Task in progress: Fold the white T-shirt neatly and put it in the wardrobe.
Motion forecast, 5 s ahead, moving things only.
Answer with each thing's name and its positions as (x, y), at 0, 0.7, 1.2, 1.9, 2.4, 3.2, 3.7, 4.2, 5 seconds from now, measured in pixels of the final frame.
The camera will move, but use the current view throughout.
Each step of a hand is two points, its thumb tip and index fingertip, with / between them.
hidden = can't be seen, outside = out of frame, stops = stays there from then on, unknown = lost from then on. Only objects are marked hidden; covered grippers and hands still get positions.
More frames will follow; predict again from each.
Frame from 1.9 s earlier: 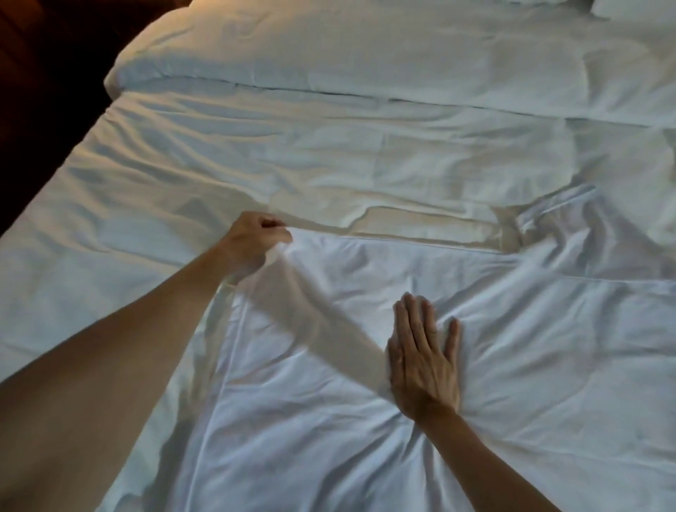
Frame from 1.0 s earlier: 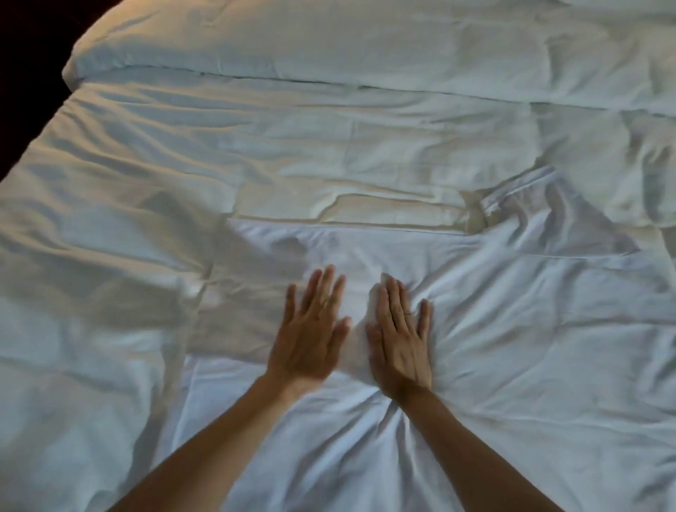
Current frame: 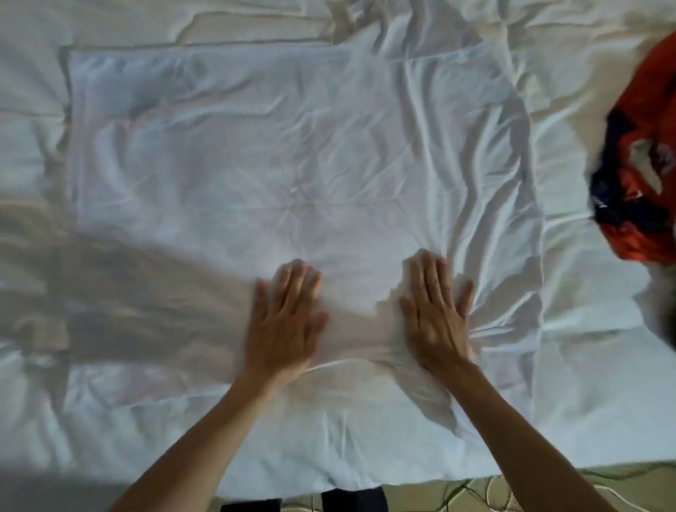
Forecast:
white T-shirt with colourful print: (306, 206) (306, 224) (293, 194) (301, 189) (304, 185) (308, 177) (313, 173) (312, 171) (299, 184)
left hand: (320, 313)/(313, 275) (365, 355)/(375, 340) (373, 262)/(355, 268) (400, 232)/(384, 227) (388, 219)/(376, 205) (133, 316)/(136, 294) (58, 233)/(63, 259) (124, 233)/(94, 213) (335, 221)/(335, 218)
right hand: (406, 298)/(416, 263) (475, 414)/(458, 375) (483, 200)/(473, 184) (491, 224)/(498, 205) (485, 221)/(494, 196) (293, 282)/(280, 242) (291, 214)/(287, 213) (343, 205)/(325, 183) (447, 120)/(437, 100)

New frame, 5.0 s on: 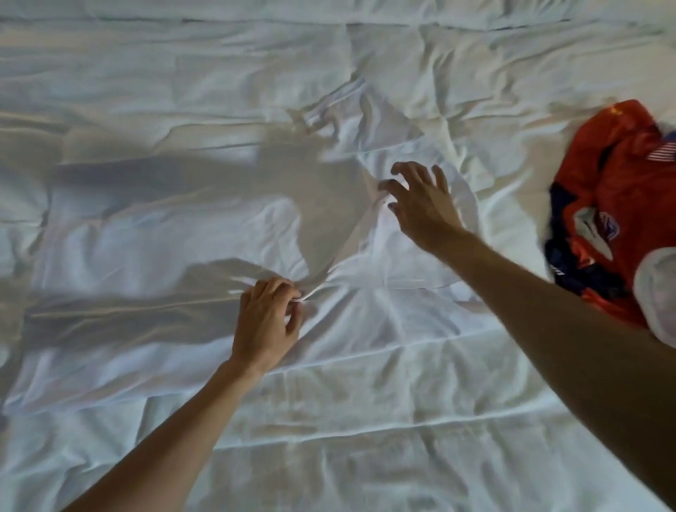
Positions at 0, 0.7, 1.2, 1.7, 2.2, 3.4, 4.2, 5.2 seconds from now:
white T-shirt with colourful print: (264, 269) (281, 257) (282, 261) (277, 265) (271, 265) (280, 257) (271, 264) (263, 277)
left hand: (297, 307)/(298, 302) (333, 291)/(321, 288) (332, 289)/(324, 285) (346, 242)/(343, 249) (352, 322)/(359, 315) (95, 374)/(63, 352) (238, 174)/(243, 160) (260, 262)/(266, 251)
right hand: (397, 207)/(385, 190) (483, 304)/(480, 299) (416, 287)/(419, 259) (418, 206)/(412, 201) (458, 305)/(449, 296) (250, 355)/(251, 313) (332, 133)/(312, 108) (399, 282)/(393, 241)

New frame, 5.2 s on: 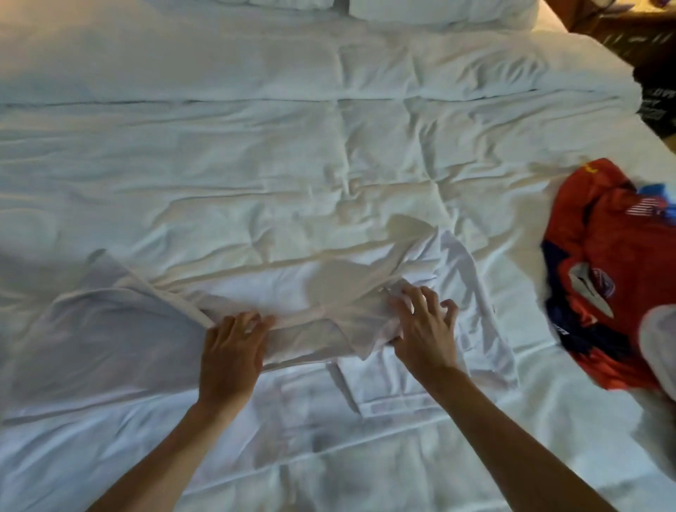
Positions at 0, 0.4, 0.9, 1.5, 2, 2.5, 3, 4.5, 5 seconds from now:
white T-shirt with colourful print: (264, 348) (267, 349) (268, 354) (261, 366) (269, 361) (279, 358) (283, 356) (282, 360) (263, 371)
left hand: (261, 336)/(267, 323) (276, 343)/(283, 324) (276, 342)/(284, 322) (276, 347)/(283, 325) (385, 366)/(382, 353) (368, 350)/(373, 346) (352, 296)/(344, 301) (58, 301)/(75, 290) (11, 382)/(25, 376)
right hand: (405, 348)/(396, 306) (413, 344)/(419, 331) (437, 261)/(454, 256) (333, 352)/(344, 306) (441, 343)/(432, 330) (455, 335)/(453, 332) (420, 275)/(419, 273) (229, 339)/(220, 324) (244, 336)/(228, 330)

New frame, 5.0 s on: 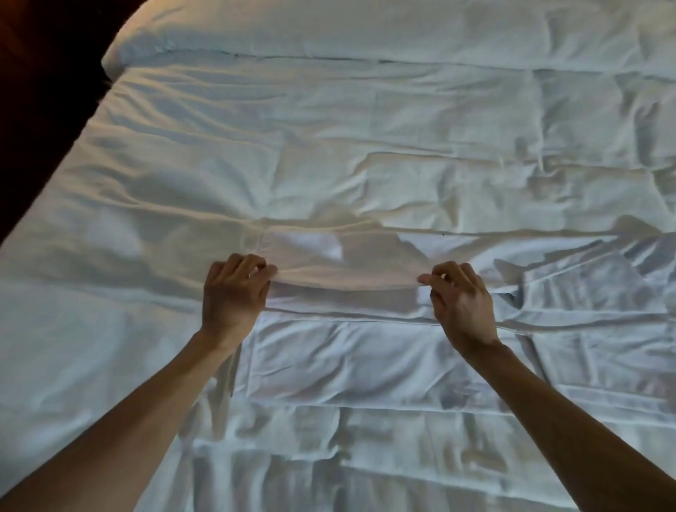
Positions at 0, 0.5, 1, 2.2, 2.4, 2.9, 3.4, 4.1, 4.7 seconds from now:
white T-shirt with colourful print: (465, 322) (458, 321) (458, 321) (500, 327) (520, 333) (516, 333) (534, 329) (538, 345) (537, 341)
left hand: (258, 277)/(267, 275) (453, 306)/(442, 273) (317, 275)/(292, 250) (332, 224)/(322, 229) (416, 246)/(404, 239) (391, 243)/(391, 241) (376, 240)/(400, 242) (340, 274)/(350, 279) (538, 247)/(538, 245)
right hand: (442, 287)/(425, 279) (462, 316)/(479, 283) (459, 316)/(481, 283) (353, 363)/(347, 371) (410, 383)/(416, 376) (415, 374)/(411, 381) (415, 383)/(437, 363) (375, 413)/(386, 428) (640, 388)/(622, 401)

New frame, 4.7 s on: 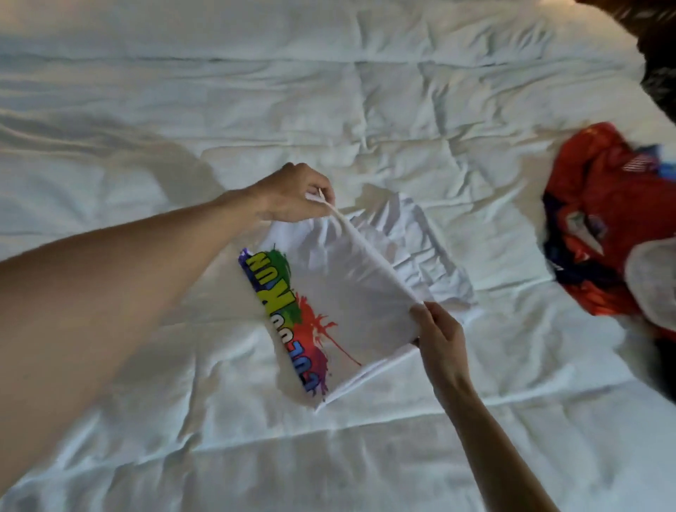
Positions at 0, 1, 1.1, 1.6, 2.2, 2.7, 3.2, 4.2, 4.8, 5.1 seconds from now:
white T-shirt with colourful print: (349, 290) (387, 287) (381, 287) (376, 321) (378, 330) (433, 297) (358, 257) (248, 370) (244, 367) (250, 367)
left hand: (331, 211)/(332, 209) (379, 214)/(361, 215) (364, 224)/(349, 228) (312, 312)/(305, 333) (435, 278)/(421, 250) (468, 212)/(457, 213) (326, 191)/(331, 186) (137, 316)/(140, 324) (151, 427)/(140, 472) (146, 444)/(129, 486)
right hand: (414, 307)/(405, 321) (426, 330)/(434, 334) (392, 338)/(393, 347) (450, 352)/(445, 372) (447, 352)/(455, 369) (509, 315)/(507, 315) (381, 321)/(385, 319) (313, 299)/(321, 310) (342, 392)/(342, 400) (360, 400)/(357, 407)

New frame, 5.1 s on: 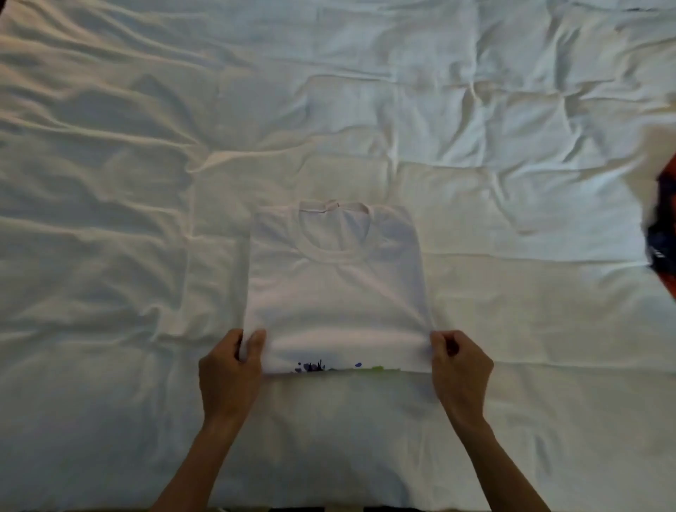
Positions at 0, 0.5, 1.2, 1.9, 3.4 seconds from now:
white T-shirt with colourful print: (338, 290) (336, 294) (321, 215) hidden hidden
left hand: (259, 331)/(247, 359) (273, 257)/(259, 273) (97, 140)/(84, 122) unknown
right hand: (438, 336)/(434, 341) (396, 260)/(413, 274) (542, 77)/(484, 133) unknown

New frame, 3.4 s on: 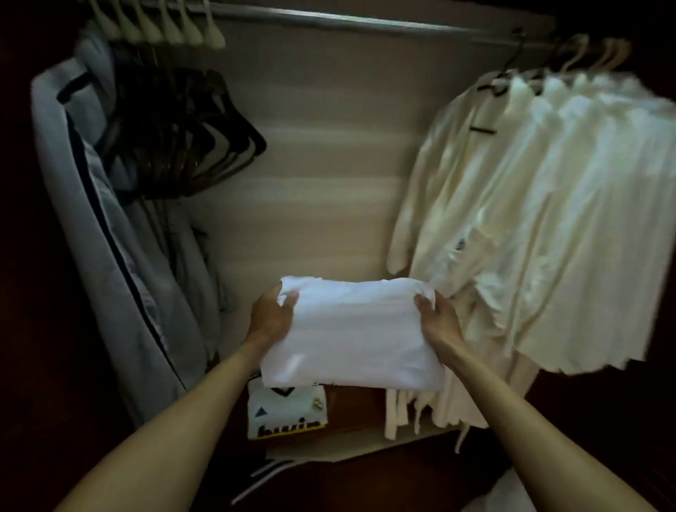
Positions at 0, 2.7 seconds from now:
white T-shirt with colourful print: (354, 333) (287, 401)
left hand: (296, 291)/(282, 286) (254, 384)/(246, 387)
right hand: (417, 291)/(412, 295) (313, 367)/(315, 370)

